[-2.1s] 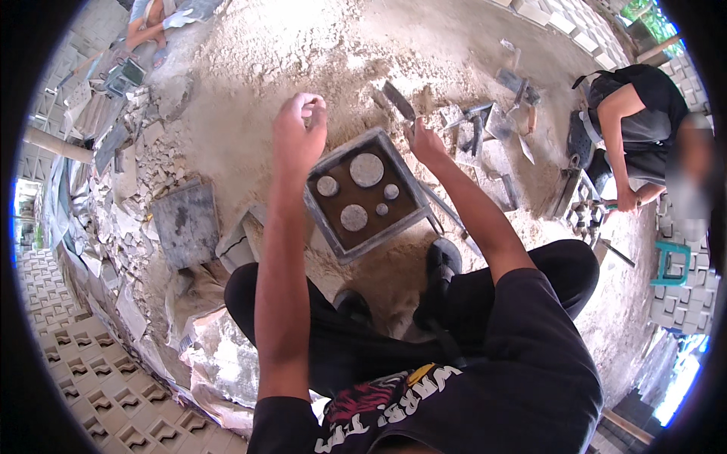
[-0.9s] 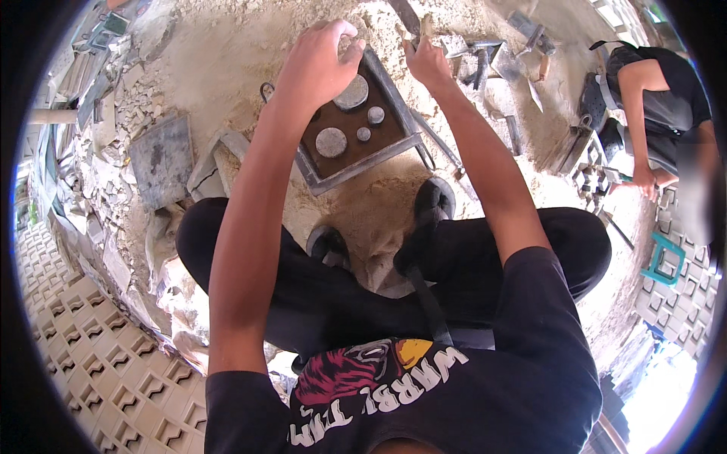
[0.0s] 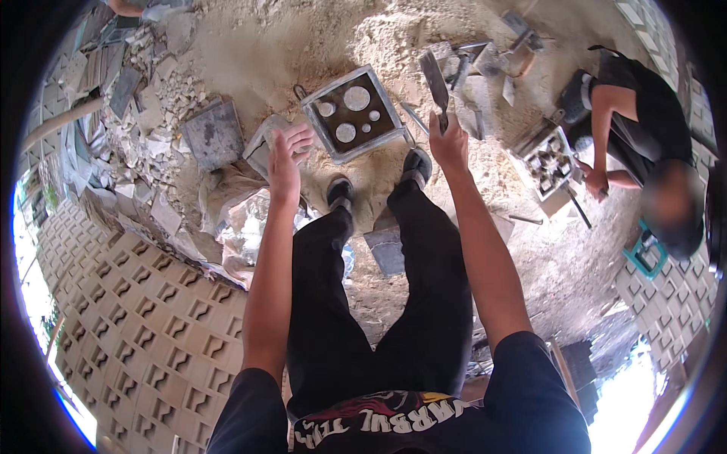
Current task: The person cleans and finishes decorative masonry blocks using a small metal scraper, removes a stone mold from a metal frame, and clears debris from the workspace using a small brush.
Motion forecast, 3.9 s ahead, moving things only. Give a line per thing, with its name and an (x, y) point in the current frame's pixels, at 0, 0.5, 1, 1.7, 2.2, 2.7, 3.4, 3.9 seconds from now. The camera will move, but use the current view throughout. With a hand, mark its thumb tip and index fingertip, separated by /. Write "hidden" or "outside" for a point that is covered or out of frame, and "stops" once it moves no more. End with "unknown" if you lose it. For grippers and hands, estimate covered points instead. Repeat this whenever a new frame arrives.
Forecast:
small metal trowel: (438, 91) (459, 188) (415, 257) (408, 255) (425, 270) (437, 283) (428, 263) (427, 290)
dark square tile slab with a white vein: (389, 250) (389, 250) (389, 250) (389, 250) (389, 250) (389, 250) (397, 243) (403, 271)
left hand: (278, 131)/(304, 127) (259, 180)/(286, 180) (290, 203)/(304, 205) (273, 231)/(286, 227) (333, 242)/(336, 241) (385, 235)/(375, 225) (402, 214)/(388, 197) (414, 250)/(403, 241)
right hand: (433, 119)/(444, 118) (436, 209)/(441, 212) (396, 265)/(396, 268) (393, 261)/(390, 267) (404, 277)/(413, 281) (420, 278)/(417, 282) (417, 267)/(410, 264) (417, 288)/(412, 285)

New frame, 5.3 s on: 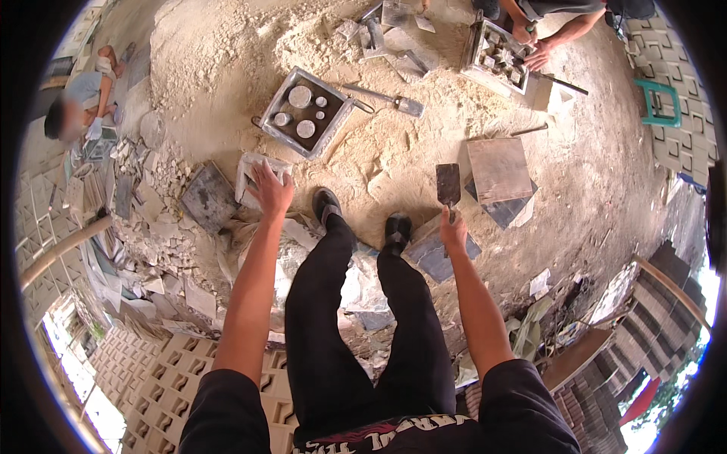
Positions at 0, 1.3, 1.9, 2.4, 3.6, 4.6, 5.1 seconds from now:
small metal trowel: (450, 194) (385, 147) (398, 144) (380, 178) (335, 127) (388, 138) (376, 132)
left hand: (286, 174)/(263, 159) (290, 142)/(275, 128) (294, 158)/(280, 145) (324, 172)/(308, 161) (273, 128)/(269, 114) (308, 166)/(290, 156) (325, 174)/(308, 162)
right hand: (445, 207)/(451, 212) (395, 155)/(398, 152) (409, 161)/(413, 157) (385, 186)/(391, 183) (343, 137)/(356, 139) (392, 153)/(397, 152) (378, 145)/(382, 142)

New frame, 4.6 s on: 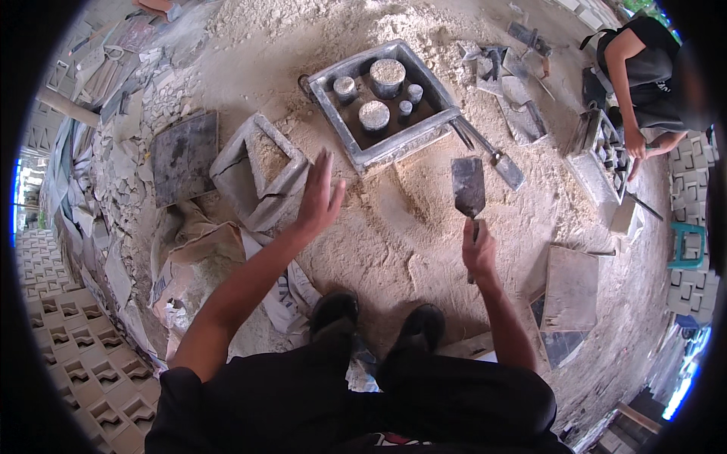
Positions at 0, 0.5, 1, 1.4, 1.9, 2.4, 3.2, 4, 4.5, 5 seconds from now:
small metal trowel: (469, 200) (453, 187) (498, 207) (431, 228) (397, 234) (386, 232) (466, 105) (397, 219) (401, 216) (385, 220)
left hand: (344, 180)/(327, 150) (357, 210)/(343, 181) (358, 193)/(343, 170) (367, 201)/(354, 173) (378, 210)/(362, 182) (359, 209)/(360, 179) (362, 133)/(347, 102) (367, 218)/(358, 187) (349, 205)/(347, 176) (333, 188)/(334, 162)
right hand: (468, 222)/(471, 226) (448, 205)/(453, 205) (493, 227)/(493, 233) (441, 259)/(444, 251) (390, 266)/(397, 253) (384, 254)/(389, 262) (461, 136)/(472, 136) (403, 237)/(412, 231) (407, 245)/(414, 240) (389, 252)/(399, 242)

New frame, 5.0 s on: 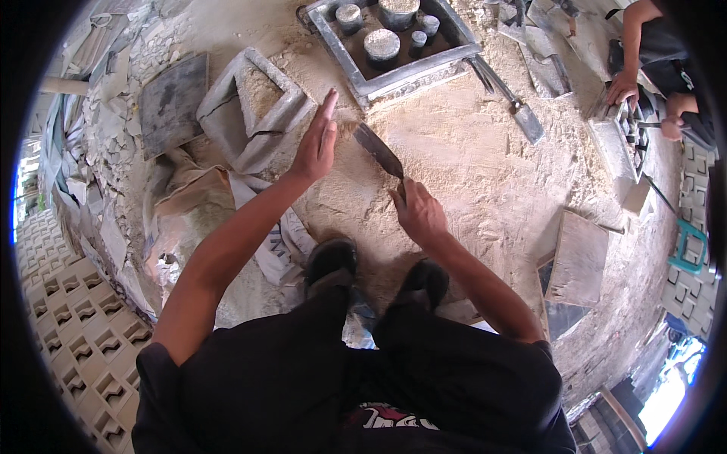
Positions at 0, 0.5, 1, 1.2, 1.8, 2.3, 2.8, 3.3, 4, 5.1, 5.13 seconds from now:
small metal trowel: (389, 161) (387, 149) (413, 201) (432, 185) (452, 249) (401, 202) (400, 156) (400, 148) (534, 184) (566, 185) (574, 190)
left hand: (331, 124)/(333, 95) (325, 106)/(331, 83) (342, 122)/(350, 101) (343, 125)/(352, 103) (348, 130)/(357, 110) (346, 128)/(355, 104) (324, 112)/(331, 87) (336, 117)/(344, 91) (348, 124)/(358, 99) (340, 136)/(350, 109) (341, 137)/(352, 109)
right hand: (392, 197)/(404, 186) (389, 189)/(394, 175) (433, 242)/(427, 221) (440, 227)/(444, 207) (459, 264)/(455, 248) (413, 231)/(418, 216) (401, 193)/(409, 185) (401, 180)/(412, 174) (524, 194)/(513, 200) (558, 193)/(548, 193) (565, 194)/(554, 195)

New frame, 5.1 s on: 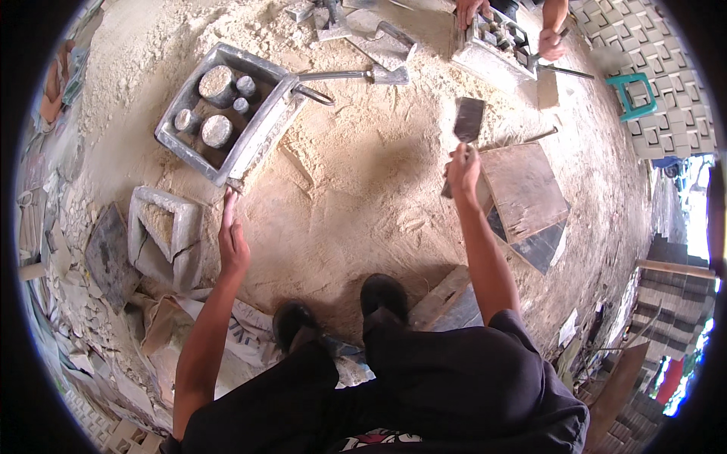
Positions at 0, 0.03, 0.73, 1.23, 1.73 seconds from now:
small metal trowel: (467, 132) (478, 130) (438, 115) (385, 120) (347, 146)
left hand: (236, 222)/(233, 194) (237, 221)/(234, 193) (251, 215)/(244, 190) stops
right hand: (463, 144)/(455, 150) (471, 141)/(462, 147) (435, 131)/(436, 134) (394, 141)/(396, 136) (377, 158)/(373, 147)

